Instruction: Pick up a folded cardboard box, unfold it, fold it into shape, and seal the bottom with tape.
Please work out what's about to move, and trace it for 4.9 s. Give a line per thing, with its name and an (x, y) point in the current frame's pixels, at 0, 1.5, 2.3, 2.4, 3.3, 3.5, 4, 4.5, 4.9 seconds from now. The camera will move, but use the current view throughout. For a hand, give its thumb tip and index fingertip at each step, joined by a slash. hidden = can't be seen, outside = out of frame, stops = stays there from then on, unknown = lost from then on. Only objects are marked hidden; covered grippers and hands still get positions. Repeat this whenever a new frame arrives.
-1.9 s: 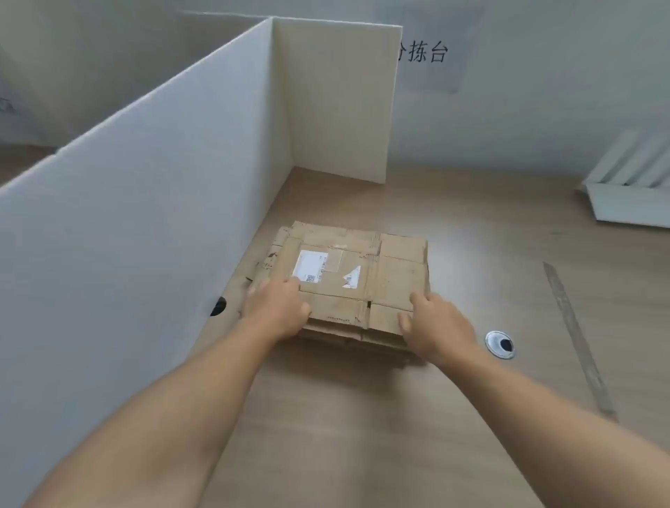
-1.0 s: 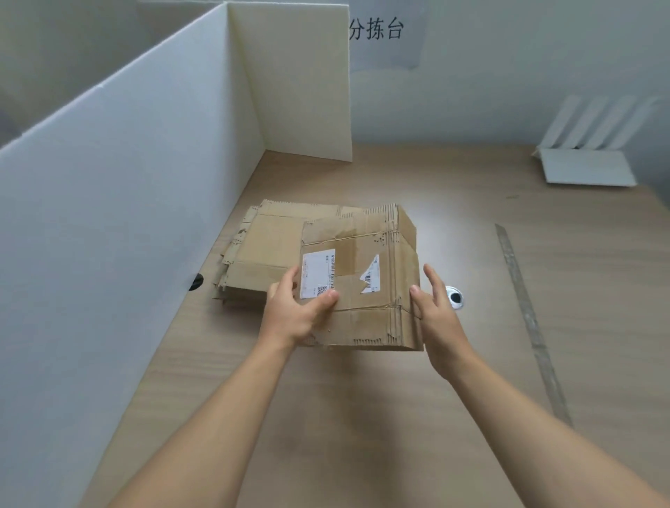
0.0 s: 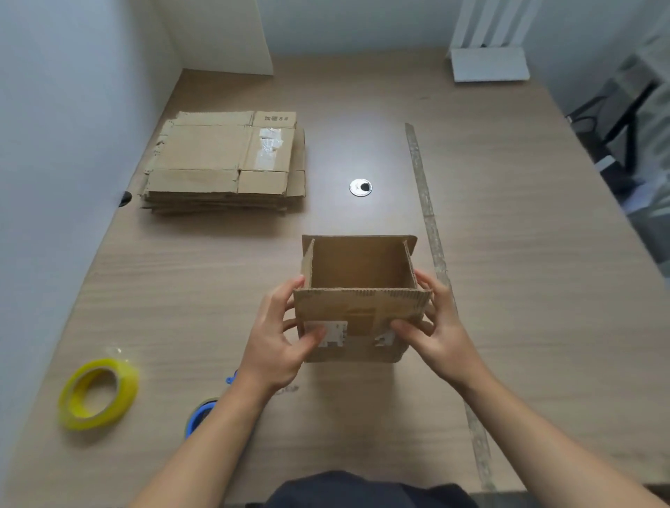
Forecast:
small cardboard box: (359, 299) (356, 308) (340, 342) (341, 342) (346, 338) (344, 341) (332, 337) (333, 338) (340, 339)
blue tape dispenser: (207, 413) (207, 413) (207, 413) (207, 413) (207, 413) (207, 413) (212, 416) (216, 387) (276, 340)
left hand: (322, 327)/(302, 276) (327, 324)/(316, 292) (311, 353)/(298, 324) (312, 351)/(298, 322) (316, 337)/(304, 314) (281, 360)/(268, 329) (257, 408)/(235, 360) (247, 383)/(218, 338) (276, 368)/(288, 315)
right hand: (392, 320)/(411, 270) (394, 309)/(395, 282) (375, 337)/(372, 323) (377, 335)/(373, 321) (336, 347)/(338, 306) (337, 345)/(337, 309) (333, 344)/(333, 308) (331, 342)/(330, 307) (342, 319)/(335, 286)

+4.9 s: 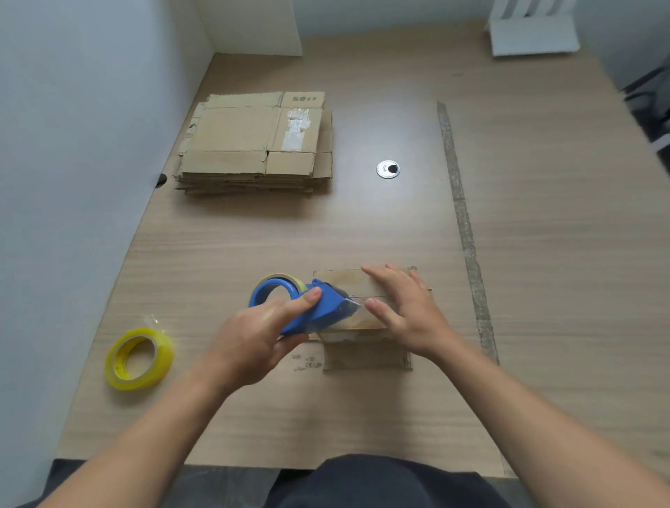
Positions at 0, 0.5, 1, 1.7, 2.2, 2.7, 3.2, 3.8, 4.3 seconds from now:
small cardboard box: (366, 314) (379, 323) (392, 326) (392, 326) (392, 326) (388, 324) (379, 326) (373, 324) (370, 325)
blue tape dispenser: (306, 304) (333, 301) (350, 298) (353, 296) (352, 296) (355, 292) (350, 291) (344, 286) (331, 292)
left hand: (302, 340)/(316, 289) (318, 329)/(349, 284) (340, 318)/(374, 276) (346, 313)/(374, 273) (347, 312)/(374, 271) (346, 308)/(376, 266) (338, 298)/(376, 257) (331, 294)/(370, 250) (313, 311)/(356, 282)
right hand: (367, 297)/(362, 265) (375, 294)/(375, 297) (403, 289)/(406, 302) (429, 289)/(439, 300) (420, 287)/(425, 300) (399, 331)/(404, 263) (399, 325)/(399, 280) (391, 322)/(403, 262) (381, 290)/(391, 285)

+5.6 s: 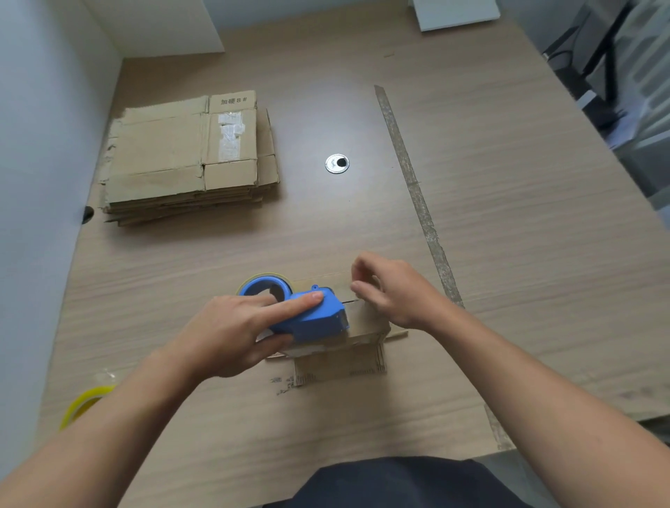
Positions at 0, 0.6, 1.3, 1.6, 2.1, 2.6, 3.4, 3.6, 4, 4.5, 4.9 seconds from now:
small cardboard box: (345, 337) (345, 337) (345, 337) (345, 337) (353, 336) (346, 337) (340, 321) stops
blue tape dispenser: (297, 312) (323, 311) (324, 311) (324, 310) (324, 310) (319, 306) (271, 309) (259, 312) (233, 316) (184, 327) (182, 327)
left hand: (289, 333)/(320, 290) (314, 322)/(342, 279) (318, 320)/(346, 277) (316, 320)/(345, 276) (314, 320)/(342, 275) (307, 317)/(336, 271) (262, 313)/(298, 268) (256, 312)/(293, 270) (233, 317)/(271, 277) (186, 326)/(228, 288) (183, 327)/(224, 294)
right hand: (352, 286)/(357, 283) (393, 293)/(401, 289) (393, 303)/(395, 304) (396, 298)/(390, 299) (370, 336)/(372, 259) (370, 330)/(363, 296) (372, 327)/(359, 288) stops

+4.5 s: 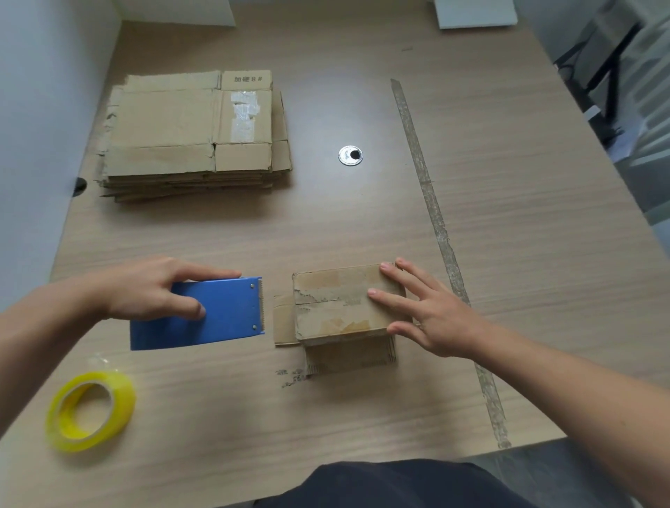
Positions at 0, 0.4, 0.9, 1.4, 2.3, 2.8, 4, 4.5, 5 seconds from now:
small cardboard box: (343, 314) (342, 312) (340, 312) (341, 308) (347, 305) (356, 306) (370, 306) stops
blue tape dispenser: (201, 313) (195, 313) (234, 314) (242, 317) (260, 327) (247, 322) (300, 340) (307, 344) (276, 373)
left hand: (204, 313)/(246, 275) (197, 313)/(240, 281) (237, 310)/(273, 289) (248, 312)/(282, 293) (267, 310)/(278, 296) (239, 318)/(245, 272) (292, 364)/(308, 305) (298, 363)/(306, 289) (280, 376)/(303, 309)
right hand: (388, 323)/(374, 286) (388, 323)/(372, 284) (383, 324)/(362, 282) (310, 336)/(319, 284) (318, 336)/(322, 295) (317, 335)/(323, 284) (333, 294)/(325, 241) (339, 298)/(348, 303) (420, 303)/(435, 319)

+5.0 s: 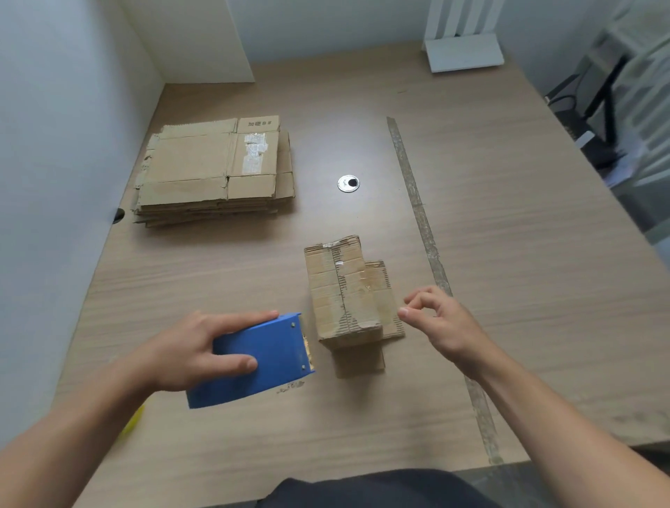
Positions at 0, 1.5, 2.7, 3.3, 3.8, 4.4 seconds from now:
small cardboard box: (349, 302) (349, 290) (345, 284) (349, 284) (349, 287) (344, 292)
blue tape dispenser: (253, 359) (280, 335) (259, 319) (291, 319) (301, 315) (274, 302)
left hand: (256, 362)/(280, 306) (293, 331)/(315, 305) (273, 311)/(285, 281) (295, 304)/(303, 289) (295, 314)/(302, 293) (271, 293)/(266, 255)
right hand: (396, 309)/(409, 323) (363, 327)/(348, 300) (362, 320)/(347, 304) (350, 315)/(346, 307) (350, 317)/(341, 293) (376, 301)/(372, 279)

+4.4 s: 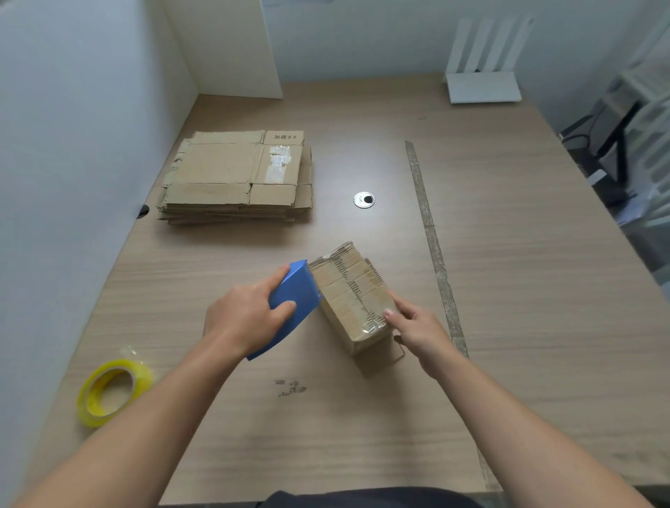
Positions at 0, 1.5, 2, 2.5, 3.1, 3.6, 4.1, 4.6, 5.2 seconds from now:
blue tape dispenser: (287, 304) (273, 301) (285, 312) (296, 321) (271, 339) (278, 334) (280, 334) stops
left hand: (285, 295)/(283, 259) (268, 301)/(267, 261) (279, 332)/(290, 288) (289, 340)/(302, 291) (284, 332)/(307, 303) (295, 325)/(313, 307) (297, 325)/(315, 305) (296, 324)/(314, 302) (297, 322)/(311, 295)
right hand: (384, 313)/(381, 292) (356, 327)/(335, 300) (331, 302)/(329, 259) (337, 297)/(342, 304) (397, 318)/(406, 329) (386, 322)/(398, 336) (375, 325)/(369, 293) (370, 327)/(357, 309) (374, 317)/(378, 300)

